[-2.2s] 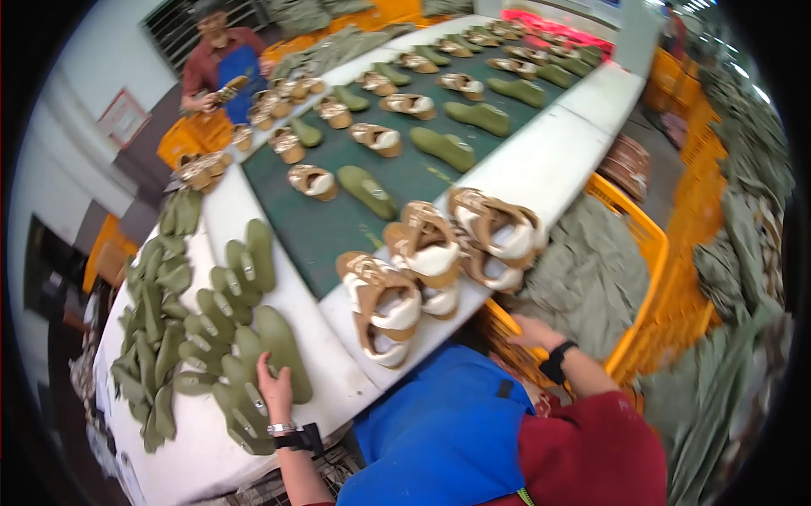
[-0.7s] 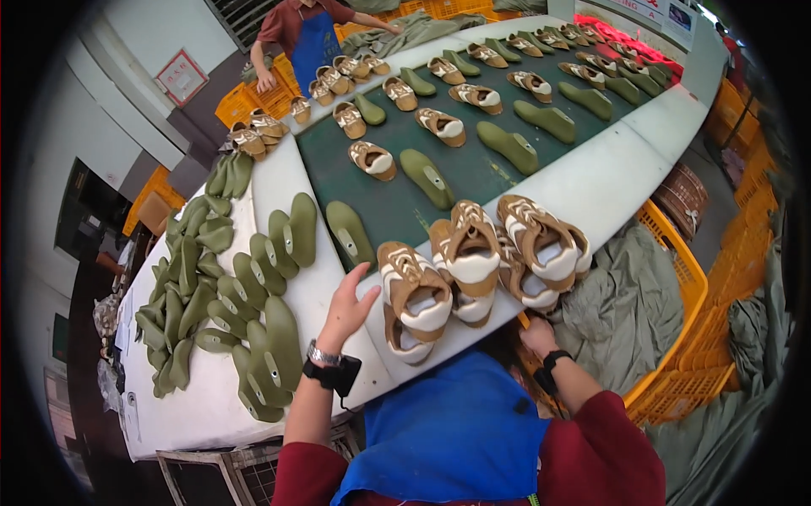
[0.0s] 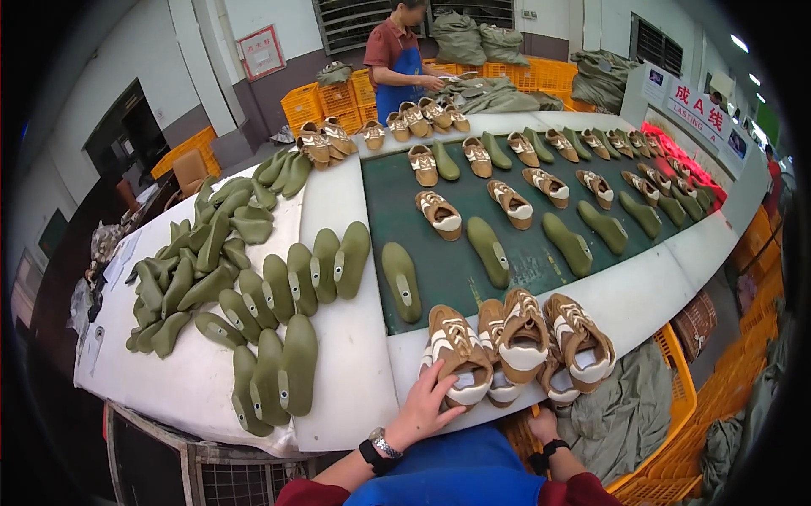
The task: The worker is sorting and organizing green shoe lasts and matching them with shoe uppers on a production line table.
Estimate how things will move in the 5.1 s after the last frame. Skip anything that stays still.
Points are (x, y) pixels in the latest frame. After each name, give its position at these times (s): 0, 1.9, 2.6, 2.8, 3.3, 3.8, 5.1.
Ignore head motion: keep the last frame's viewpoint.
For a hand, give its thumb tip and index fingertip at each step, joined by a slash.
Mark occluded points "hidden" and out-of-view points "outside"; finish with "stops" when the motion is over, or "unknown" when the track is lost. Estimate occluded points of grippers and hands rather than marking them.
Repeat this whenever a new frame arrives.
tan and white shoe upper: (459, 352) (462, 346) (465, 332) (465, 334) (463, 342) (382, 252) (407, 219)
left hand: (461, 409)/(455, 377) (471, 403)/(459, 373) (492, 383)/(477, 356) (493, 385)/(478, 357) (490, 394)/(474, 380) (390, 269)/(374, 265) (245, 382)/(228, 364)
right hand: (529, 416)/(536, 413) (534, 402)/(541, 400) (449, 394)/(454, 390) (448, 392)/(454, 389) (536, 408)/(541, 408) (529, 422)/(536, 418) (533, 425)/(547, 406)

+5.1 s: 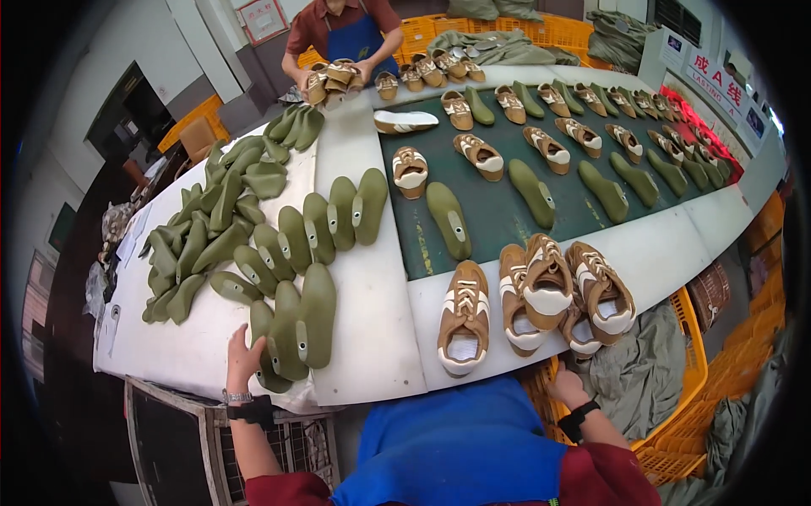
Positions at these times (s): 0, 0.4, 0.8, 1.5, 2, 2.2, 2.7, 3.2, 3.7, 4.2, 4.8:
bundle of tan and white shoe uppers: (332, 81) (332, 81) (332, 81) (355, 183) (356, 125) (383, 232) (381, 312) (428, 309) (416, 317) (435, 304) (436, 296)
left hand: (262, 339)/(245, 321) (245, 301)/(231, 276) (271, 187)/(269, 198) (308, 170)/(322, 174) (289, 177)/(288, 140) (329, 277)/(331, 231) (344, 310)/(359, 289) (383, 304)/(397, 285) (363, 283)/(371, 281) (375, 300)/(372, 282) (361, 307)/(362, 295)
right hand: (549, 382)/(563, 364) (513, 389)/(498, 372) (364, 163)/(391, 172) (339, 162)/(356, 161) (392, 136)/(388, 117) (459, 314)/(444, 249) (476, 328)/(453, 308) (504, 316)/(480, 301) (489, 316)/(466, 305) (485, 309)/(476, 287) (467, 325)/(461, 298)

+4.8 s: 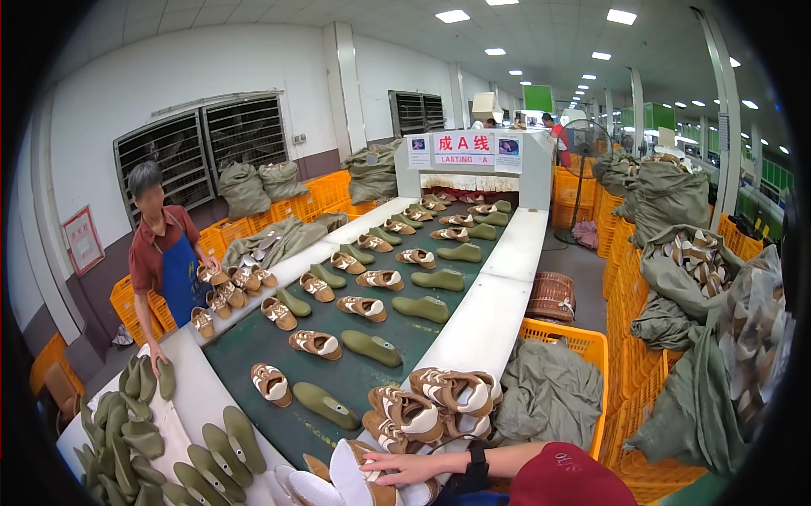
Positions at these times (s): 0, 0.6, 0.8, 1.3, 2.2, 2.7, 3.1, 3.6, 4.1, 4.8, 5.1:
bundle of tan and white shoe uppers: (345, 481) (346, 482) (346, 488) (346, 486) (343, 499) (344, 503) outside (353, 482) stops
tan and white shoe upper: hidden hidden hidden hidden hidden (361, 476) (334, 483) outside outside outside outside
right hand: (379, 483)/(359, 470) (384, 487)/(365, 473) (382, 487)/(362, 474) (386, 488)/(368, 473) (380, 504)/(359, 480) (378, 505)/(370, 490) (393, 454)/(375, 447) (370, 499)/(348, 490) outside outside outside

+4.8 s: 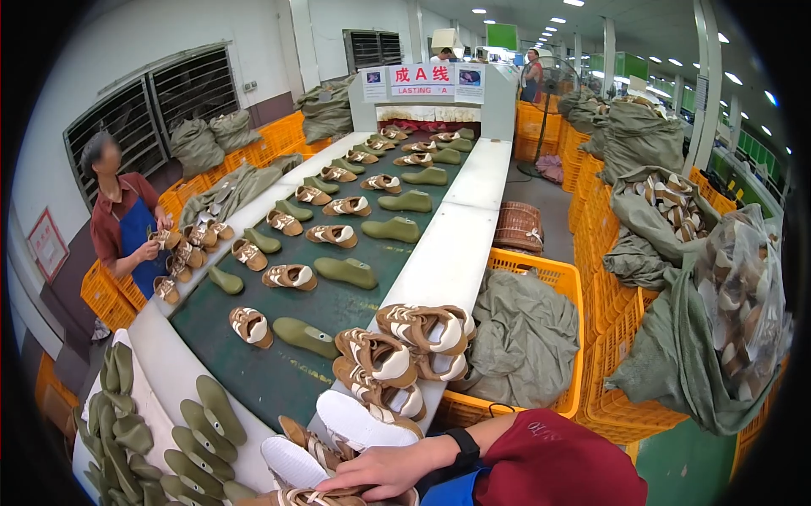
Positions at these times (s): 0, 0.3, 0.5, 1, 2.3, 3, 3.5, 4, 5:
bundle of tan and white shoe uppers: (335, 440) (334, 439) (346, 429) (309, 466) (309, 466) (343, 438) (341, 434) (335, 455) (285, 493)
tan and white shoe upper: (323, 498) (305, 500) (311, 470) (315, 462) (298, 437) (449, 159) (396, 159) hidden hidden
left hand: outside/(288, 502) outside/(286, 501) outside/(267, 500) (329, 494)/(298, 480) (302, 484)/(285, 478) (285, 499)/(280, 497) (286, 494)/(279, 493) outside/(273, 500) outside
right hand: (368, 496)/(318, 484) (359, 485)/(320, 481) (347, 473)/(313, 457) (348, 497)/(321, 489) (370, 471)/(351, 454) (475, 182)/(476, 162) (458, 196)/(456, 188) (418, 268)/(410, 260) (211, 475)/(199, 475)

